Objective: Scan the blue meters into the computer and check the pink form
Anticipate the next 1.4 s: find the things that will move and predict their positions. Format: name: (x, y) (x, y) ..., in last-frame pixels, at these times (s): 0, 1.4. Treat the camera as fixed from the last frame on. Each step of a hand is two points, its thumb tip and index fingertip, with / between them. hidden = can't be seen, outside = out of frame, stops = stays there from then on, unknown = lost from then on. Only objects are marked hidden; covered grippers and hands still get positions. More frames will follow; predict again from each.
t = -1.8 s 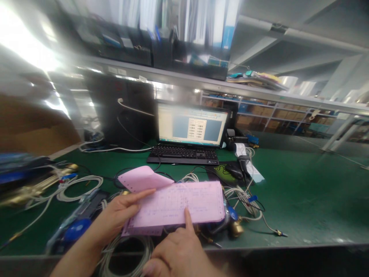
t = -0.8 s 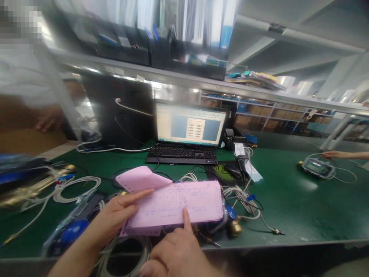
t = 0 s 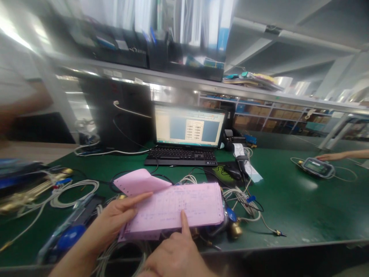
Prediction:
right hand: outside/(149, 270) (144, 265)/(156, 262)

